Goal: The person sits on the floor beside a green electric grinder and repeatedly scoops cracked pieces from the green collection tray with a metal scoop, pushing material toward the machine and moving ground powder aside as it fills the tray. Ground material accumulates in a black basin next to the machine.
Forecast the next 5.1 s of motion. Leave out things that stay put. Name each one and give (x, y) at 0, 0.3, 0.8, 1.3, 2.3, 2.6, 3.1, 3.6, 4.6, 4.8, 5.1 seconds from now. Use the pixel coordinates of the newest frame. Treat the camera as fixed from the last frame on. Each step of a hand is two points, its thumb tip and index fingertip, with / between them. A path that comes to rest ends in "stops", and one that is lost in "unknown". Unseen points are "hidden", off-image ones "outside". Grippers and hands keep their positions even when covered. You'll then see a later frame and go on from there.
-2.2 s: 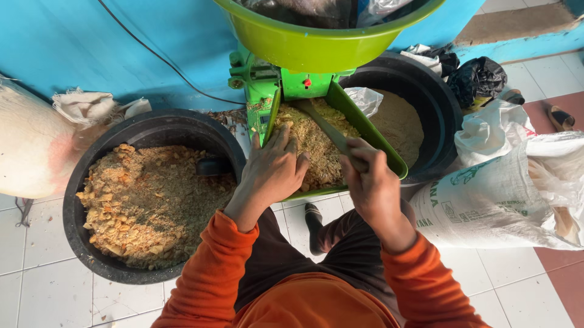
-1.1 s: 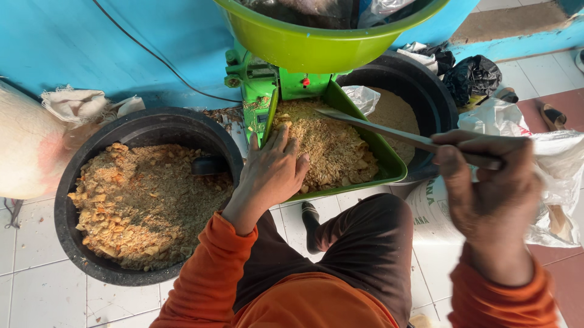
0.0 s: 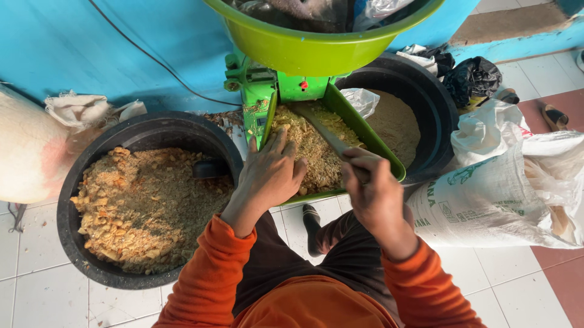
long wooden spatula: (330, 137) (351, 146) (350, 143) (362, 144) (331, 135) (379, 146) (382, 148) (347, 135) (349, 143) stops
left hand: (301, 161)/(290, 142) (302, 160)/(290, 141) (303, 161)/(290, 141) (303, 161)/(291, 142) (303, 160)/(290, 139) (302, 161)/(291, 142) (296, 140)/(280, 140) (280, 125)/(277, 134) (272, 122)/(277, 121) (269, 126)/(281, 121) (276, 115)/(276, 125)
right hand: (345, 165)/(361, 161) (369, 171)/(386, 170) (371, 169)/(387, 166) (400, 169)/(416, 166) (342, 163)/(353, 156) (433, 179)/(453, 175) (415, 173)/(437, 170) (368, 167)/(382, 163) (369, 174)/(386, 175) (368, 171)/(386, 170) (363, 167)/(377, 165)

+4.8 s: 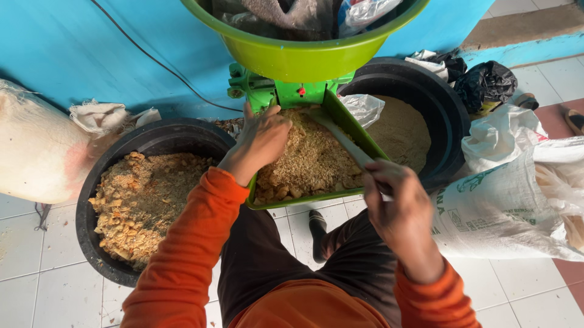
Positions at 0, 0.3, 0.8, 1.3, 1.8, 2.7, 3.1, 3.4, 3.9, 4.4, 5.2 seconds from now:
long wooden spatula: (347, 143) (347, 144) (363, 155) (332, 145) (398, 158) (355, 147) (334, 136) (327, 147) (344, 143) (332, 138) (332, 145)
left hand: (273, 132)/(285, 126) (280, 121)/(280, 130) (282, 116)/(281, 122) (297, 165)/(291, 153) (314, 183)/(312, 166) (310, 166)/(297, 148) (309, 165)/(296, 147) (309, 163)/(297, 145) (308, 164)/(296, 149) (307, 162)/(294, 154) (306, 161)/(295, 148)
right hand: (364, 175)/(381, 174) (360, 171)/(374, 169) (395, 184)/(411, 183) (353, 174)/(366, 171) (443, 177)/(473, 173) (376, 171)/(392, 173) (351, 167)/(361, 164) (354, 179)/(368, 177) (364, 174)/(377, 174) (340, 167)/(351, 165) (355, 172)/(367, 170)

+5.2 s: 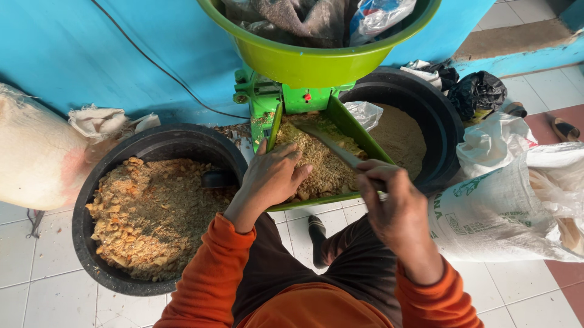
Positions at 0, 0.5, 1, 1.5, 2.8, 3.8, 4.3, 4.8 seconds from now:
long wooden spatula: (338, 149) (327, 141) (340, 141) (334, 137) (333, 138) (325, 138) (340, 147) (337, 137)
right hand: (360, 175)/(372, 173) (339, 171)/(350, 166) (352, 168)/(362, 165) (342, 166)/(350, 160) (340, 165)/(349, 161) (330, 168)/(336, 159) (355, 173)/(363, 168) (346, 165)/(351, 157)

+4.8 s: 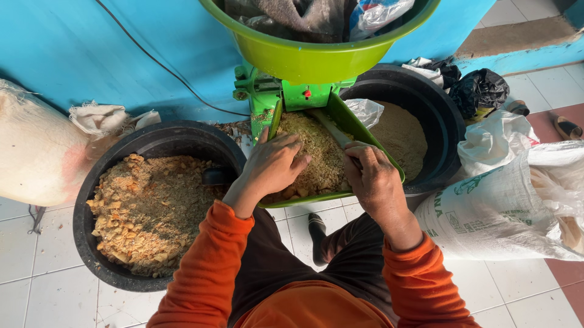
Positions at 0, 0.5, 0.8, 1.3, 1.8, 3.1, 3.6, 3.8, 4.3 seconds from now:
long wooden spatula: (337, 134) (342, 136) (352, 134) (365, 132) (341, 135) (404, 156) (427, 158) (425, 161) (398, 161)
left hand: (309, 157)/(299, 145) (309, 158)/(301, 145) (398, 152)/(393, 149) (468, 160)/(460, 161) (315, 163)/(311, 152) (304, 163)/(300, 151) (358, 160)/(351, 152) (344, 157)/(349, 157) (333, 182)/(331, 180)
right hand: (346, 162)/(351, 154) (359, 164)/(364, 158) (388, 158)/(396, 152) (400, 153)/(406, 145) (370, 159)/(377, 151) (470, 196)/(473, 190) (506, 209)/(507, 210) (500, 211)/(499, 208) (464, 201)/(466, 200)

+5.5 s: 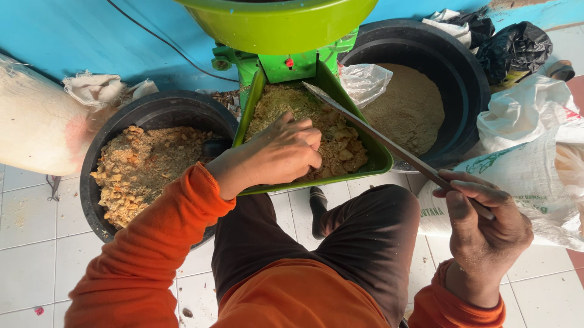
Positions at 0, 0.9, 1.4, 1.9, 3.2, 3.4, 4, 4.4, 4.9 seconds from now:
long wooden spatula: (392, 147) (399, 143) (357, 131) (335, 120) (329, 126) (331, 115) (326, 113) (324, 122) (305, 122)
left hand: (306, 166)/(309, 170) (287, 98)/(291, 94) (293, 140)/(282, 129) (299, 137)/(289, 130) (298, 140)/(288, 126) (299, 140)/(288, 128) (297, 140)/(287, 132) (299, 141)/(289, 127) (300, 139)/(290, 123)
right hand: (454, 194)/(456, 192) (462, 185)/(470, 183) (388, 163)/(396, 154) (361, 147)/(363, 139) (354, 166)/(352, 151) (351, 150)/(349, 136) (341, 144)/(339, 131) (376, 158)/(370, 139) (339, 157)/(334, 133)

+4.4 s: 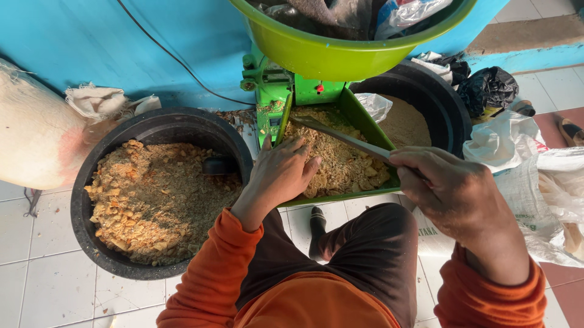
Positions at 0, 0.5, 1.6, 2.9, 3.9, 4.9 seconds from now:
long wooden spatula: (356, 142) (349, 141) (369, 136) (379, 146) (348, 136) (376, 143)
left hand: (317, 159)/(305, 147) (320, 158)/(307, 142) (320, 161)/(305, 145) (308, 160)/(306, 148) (308, 161)/(306, 151) (288, 124)/(291, 129)
right hand: (405, 175)/(400, 158) (380, 173)/(376, 151) (395, 163)/(391, 149) (411, 178)/(409, 164) (364, 163)/(361, 150) (399, 170)/(401, 163)

